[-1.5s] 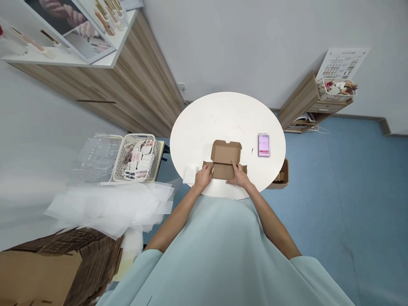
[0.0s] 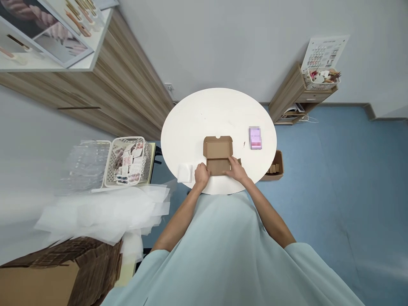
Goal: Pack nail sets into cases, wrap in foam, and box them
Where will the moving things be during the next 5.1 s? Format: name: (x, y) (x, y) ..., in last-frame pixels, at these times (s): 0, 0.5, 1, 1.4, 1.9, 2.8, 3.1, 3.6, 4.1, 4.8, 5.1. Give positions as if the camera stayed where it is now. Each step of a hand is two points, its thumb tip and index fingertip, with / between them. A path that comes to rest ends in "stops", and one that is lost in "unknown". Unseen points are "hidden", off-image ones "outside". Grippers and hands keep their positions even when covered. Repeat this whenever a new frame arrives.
white foam-wrapped packet: (185, 173) (185, 173) (185, 173) (185, 173) (185, 173) (215, 154) (218, 154) (218, 165) (218, 165) (217, 161) (217, 161)
left hand: (206, 170)/(207, 168) (206, 169)/(207, 167) (208, 171)/(209, 169) (210, 171)/(209, 170) (187, 176)/(178, 175) (215, 156)/(208, 156) (214, 158)/(212, 156) (214, 171)/(216, 166) (218, 172)/(219, 169) (213, 150)/(205, 142) (212, 151)/(208, 141)
right hand: (225, 171)/(228, 156) (240, 168)/(239, 169) (232, 166)/(232, 169) (234, 167)/(234, 168) (233, 172)/(235, 175) (220, 158)/(222, 152) (224, 158)/(225, 155) (226, 171)/(225, 167) (226, 172)/(223, 172) (230, 147)/(235, 141) (231, 149)/(235, 140)

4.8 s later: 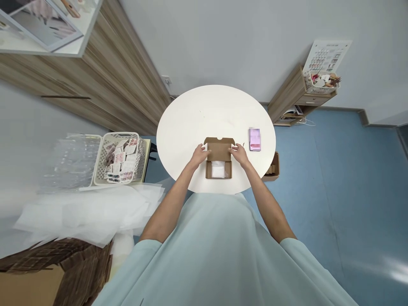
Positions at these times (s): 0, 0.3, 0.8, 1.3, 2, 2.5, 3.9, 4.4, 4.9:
small brown cardboard box: (219, 160) (219, 157) (220, 164) (220, 166) (220, 167) (221, 167) (223, 178) (222, 190) (246, 200)
left hand: (212, 151)/(204, 143) (211, 152)/(207, 142) (210, 175)/(206, 160) (209, 180)/(211, 172) (208, 179)/(211, 175) (211, 176)/(210, 170) (212, 181)/(210, 173) (210, 194)/(209, 187) (241, 201)/(238, 199)
right hand: (229, 148)/(234, 143) (231, 151)/(234, 142) (232, 174)/(234, 162) (233, 179)/(230, 171) (234, 177)/(231, 172) (232, 174)/(232, 168) (232, 186)/(236, 176) (232, 198)/(235, 189) (270, 209)/(266, 205)

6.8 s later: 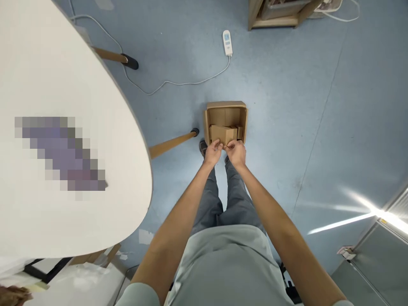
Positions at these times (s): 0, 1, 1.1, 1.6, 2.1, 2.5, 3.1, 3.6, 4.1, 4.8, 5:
small brown cardboard box: (223, 136) (214, 130) (215, 132) (215, 132) (215, 132) hidden hidden hidden hidden hidden hidden
left hand: (222, 144)/(220, 139) (213, 127)/(214, 127) (214, 131)/(216, 130) (239, 163)/(237, 158) outside/(285, 277) outside outside outside outside outside outside

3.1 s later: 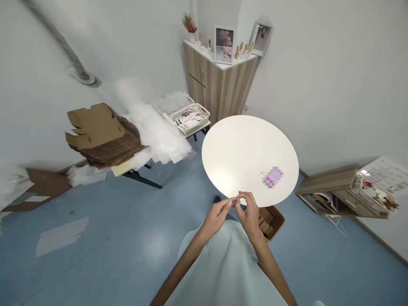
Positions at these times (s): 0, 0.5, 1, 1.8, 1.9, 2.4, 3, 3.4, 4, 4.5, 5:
card of pink press-on nails: hidden hidden hidden (182, 123) (181, 123) (194, 122) (216, 140) (218, 139) (213, 135) (207, 132) (207, 129)
left hand: (233, 201)/(240, 198) (191, 154)/(199, 157) (177, 127)/(183, 131) (180, 123)/(184, 125) (181, 121)/(184, 122) (191, 114)/(195, 119) (216, 129)/(224, 136) (220, 132)/(224, 136) (211, 126)/(211, 131) (207, 123)/(215, 130) (209, 125)/(213, 126)
right hand: (239, 200)/(237, 198) (205, 157)/(203, 157) (197, 135)/(195, 134) (184, 126)/(182, 128) (184, 125)/(181, 127) (198, 130)/(198, 131) (218, 144)/(215, 150) (214, 144)/(213, 147) (214, 143)/(213, 147) (207, 137)/(204, 143) (205, 134)/(204, 137)

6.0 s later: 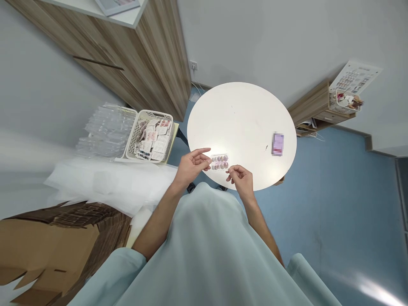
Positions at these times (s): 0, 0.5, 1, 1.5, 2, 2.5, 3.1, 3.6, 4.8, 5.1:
card of pink press-on nails: (219, 162) (223, 163) (229, 163) (235, 166) (236, 165) (218, 163) (198, 153) (199, 154) hidden hidden
left hand: (214, 160)/(211, 150) (219, 163)/(217, 155) (236, 176)/(230, 171) (232, 163)/(235, 167) (234, 166)/(228, 160) (216, 163)/(211, 162) (192, 149)/(200, 156) (181, 147)/(190, 154) (116, 142)/(104, 133) (122, 140)/(111, 134)
right hand: (229, 168)/(228, 172) (235, 165)/(233, 169) (230, 151)/(230, 157) (238, 154)/(236, 159) (245, 162)/(244, 166) (225, 158)/(225, 163) (194, 162)/(202, 144) (195, 159)/(198, 147) (163, 155)/(163, 140) (163, 158)/(164, 144)

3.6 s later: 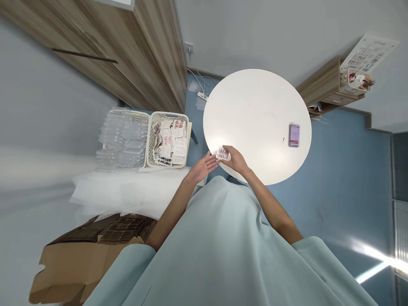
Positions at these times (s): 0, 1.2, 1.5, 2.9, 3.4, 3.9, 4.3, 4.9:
clear plastic hinged case: hidden (124, 150) (129, 145) (250, 157) (263, 169) (257, 171) (255, 169) (240, 170)
left hand: (211, 151)/(217, 155) (138, 150)/(122, 142) (142, 147)/(128, 141) (250, 167)/(239, 143) (268, 177)/(260, 152) (263, 180)/(254, 161) (253, 180)/(246, 161) (240, 173)/(232, 157)
right hand: (221, 160)/(221, 147) (193, 161)/(191, 145) (194, 164)/(193, 150) (255, 165)/(255, 150) (265, 181)/(260, 161) (263, 183)/(256, 164) (264, 168)/(256, 164) (247, 159)/(243, 163)

